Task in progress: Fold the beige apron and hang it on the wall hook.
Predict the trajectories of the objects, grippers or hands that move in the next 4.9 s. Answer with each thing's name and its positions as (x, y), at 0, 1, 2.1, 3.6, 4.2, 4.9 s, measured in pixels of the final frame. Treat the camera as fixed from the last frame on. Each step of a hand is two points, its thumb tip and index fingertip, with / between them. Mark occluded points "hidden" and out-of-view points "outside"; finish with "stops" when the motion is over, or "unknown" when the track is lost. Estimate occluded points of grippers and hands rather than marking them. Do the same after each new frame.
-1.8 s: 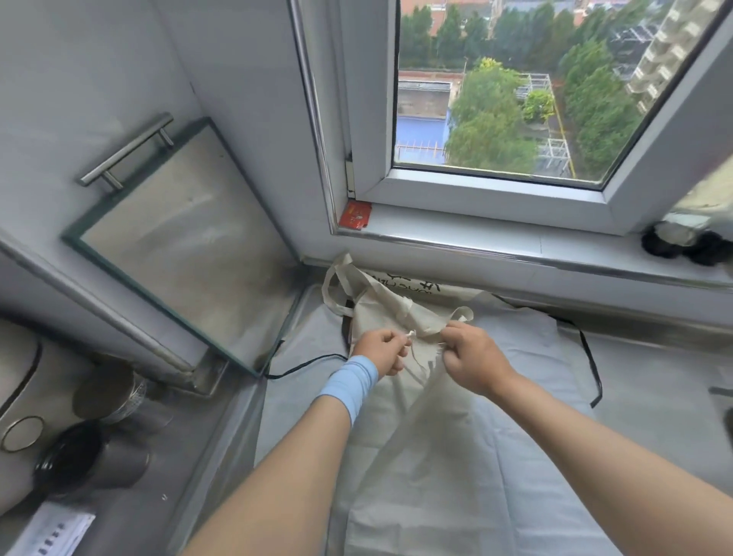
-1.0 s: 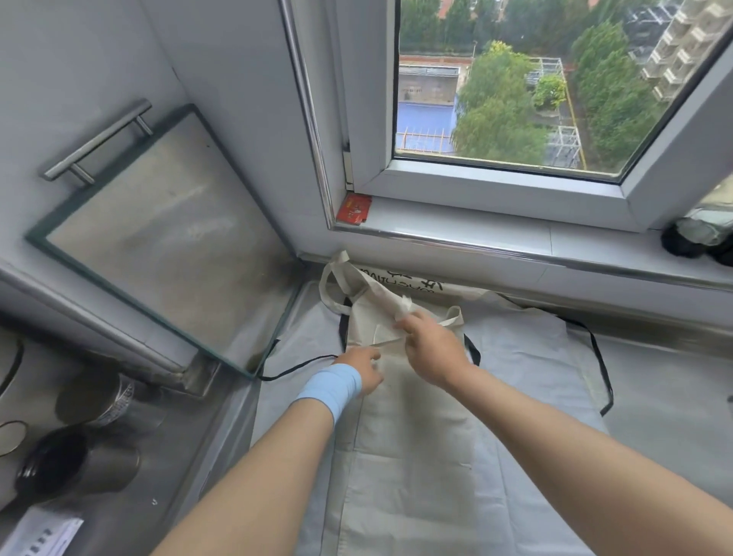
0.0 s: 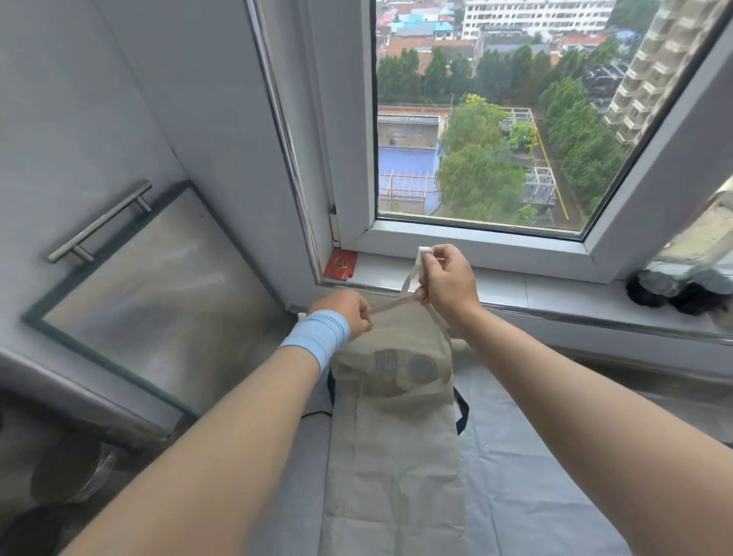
beige apron with COOKING print: (395, 441) (405, 451) (391, 445) (375, 464) (380, 513) (384, 529)
left hand: (368, 320)/(363, 322) (440, 344)/(427, 359) (327, 380)/(324, 370) (346, 442)/(352, 427) outside outside
right hand: (425, 251)/(424, 259) (448, 385)/(426, 361) (396, 369)/(393, 364) (381, 440)/(372, 435) outside outside

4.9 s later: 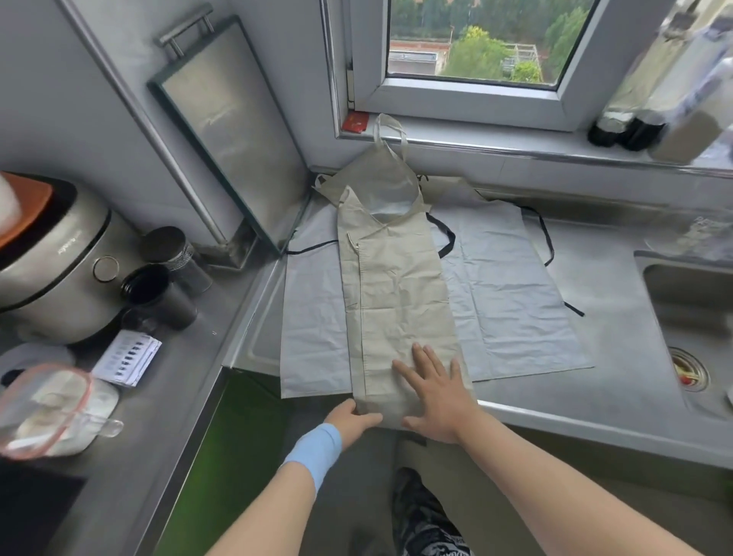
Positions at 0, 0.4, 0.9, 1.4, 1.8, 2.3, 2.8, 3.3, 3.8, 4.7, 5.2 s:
beige apron with COOKING print: (396, 281) (394, 287) (394, 308) (395, 280) (390, 287) (382, 277) (382, 265) (384, 274) (386, 276) (379, 290) (383, 303)
left hand: (382, 415)/(373, 409) (379, 382)/(379, 384) (369, 359)/(367, 355) (357, 263)/(366, 245) (366, 298)/(370, 281) (336, 242)/(333, 245) (335, 253)/(332, 252) (350, 255)/(362, 239) (360, 287)/(366, 277) (361, 327)/(356, 330) (346, 276)/(344, 280)
right hand: (402, 420)/(395, 357) (429, 397)/(410, 364) (426, 351)/(423, 346) (423, 252)/(406, 255) (402, 276)/(395, 273) (329, 212)/(345, 222) (347, 205)/(342, 201) (393, 247)/(386, 234) (405, 302)/(398, 295) (433, 338)/(444, 333) (419, 270)/(418, 275)

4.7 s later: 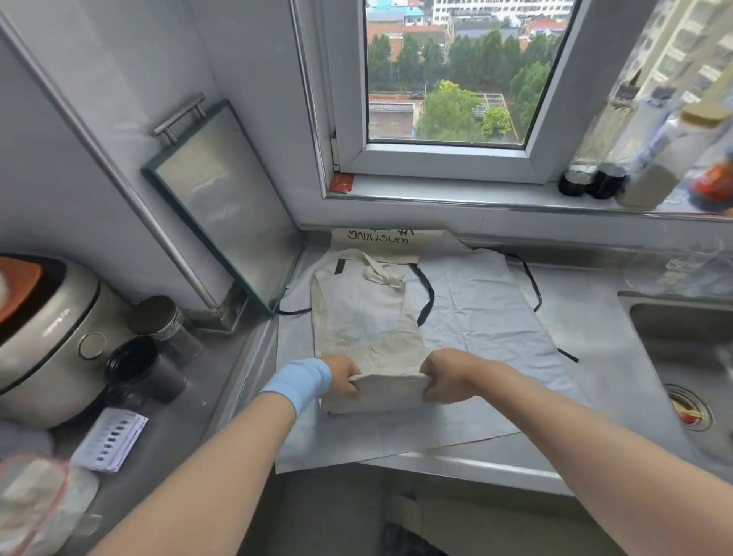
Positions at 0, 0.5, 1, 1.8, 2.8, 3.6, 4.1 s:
left hand: (355, 390)/(351, 392) (338, 334)/(336, 338) (356, 292)/(366, 265) (353, 305)/(357, 302) (378, 344)/(371, 321) (350, 385)/(358, 382) (343, 353)/(334, 360)
right hand: (430, 397)/(440, 391) (411, 324)/(410, 330) (401, 285)/(400, 288) (391, 305)/(382, 309) (395, 319)/(388, 309) (405, 386)/(393, 376) (398, 340)/(410, 342)

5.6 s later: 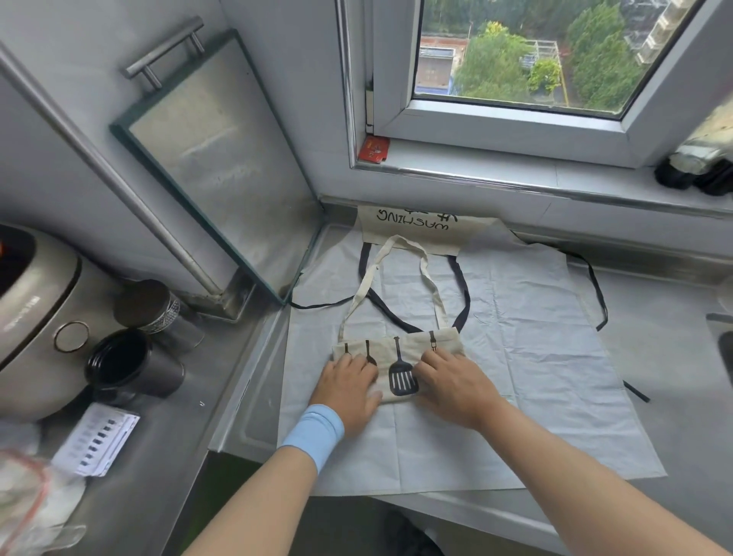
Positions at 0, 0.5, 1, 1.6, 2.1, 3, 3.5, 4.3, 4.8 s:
beige apron with COOKING print: (399, 367) (389, 358) (395, 355) (388, 345) (398, 341) (389, 330) (376, 314) (366, 268) (356, 256)
left hand: (379, 389)/(373, 376) (364, 363)/(359, 350) (368, 378)/(368, 362) (358, 338)/(356, 327) (375, 358)/(386, 326) (363, 347)/(386, 332) (380, 343)/(395, 326) (393, 279)/(409, 253) (378, 281)/(374, 266)
right hand: (419, 396)/(426, 381) (434, 357)/(431, 353) (419, 367)/(427, 360) (431, 330)/(422, 324) (417, 346)/(404, 313) (415, 327)/(406, 318) (413, 285)/(394, 260) (367, 238)/(363, 237) (337, 211)/(346, 231)

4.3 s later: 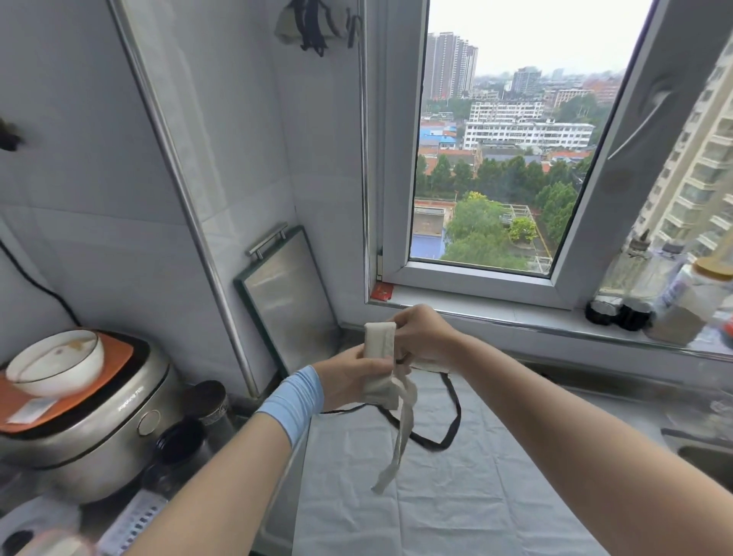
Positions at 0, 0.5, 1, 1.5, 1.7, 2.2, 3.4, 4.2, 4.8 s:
beige apron with COOKING print: (381, 365) (375, 358) (358, 334) (362, 333) (391, 377) (359, 359) (382, 437) (387, 466) (384, 475)
left hand: (398, 368)/(407, 356) (389, 372)/(385, 365) (376, 339)/(368, 345) (373, 348)/(387, 341) (392, 399)/(398, 393) (365, 378)/(355, 369) (380, 448)/(383, 420) (384, 462)/(388, 463) (380, 466)/(384, 464)
right hand: (382, 347)/(379, 346) (367, 330)/(369, 343) (353, 354)/(372, 308) (382, 370)/(383, 382) (400, 364)/(402, 378) (393, 325)/(396, 338) (382, 438)/(394, 452) (395, 469)/(392, 469) (387, 461)/(393, 463)

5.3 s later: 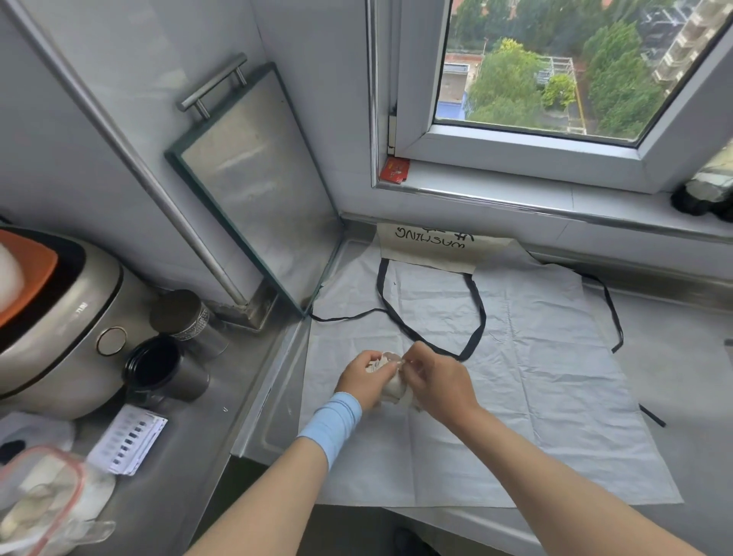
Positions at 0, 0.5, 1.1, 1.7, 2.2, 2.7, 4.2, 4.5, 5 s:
beige apron with COOKING print: (393, 379) (386, 350) (350, 293) outside outside outside outside outside hidden
left hand: (398, 364)/(389, 358) (397, 352)/(390, 330) (333, 236)/(343, 246) outside outside unknown
right hand: (405, 365)/(410, 368) (397, 300)/(398, 311) (321, 226)/(336, 235) outside outside unknown

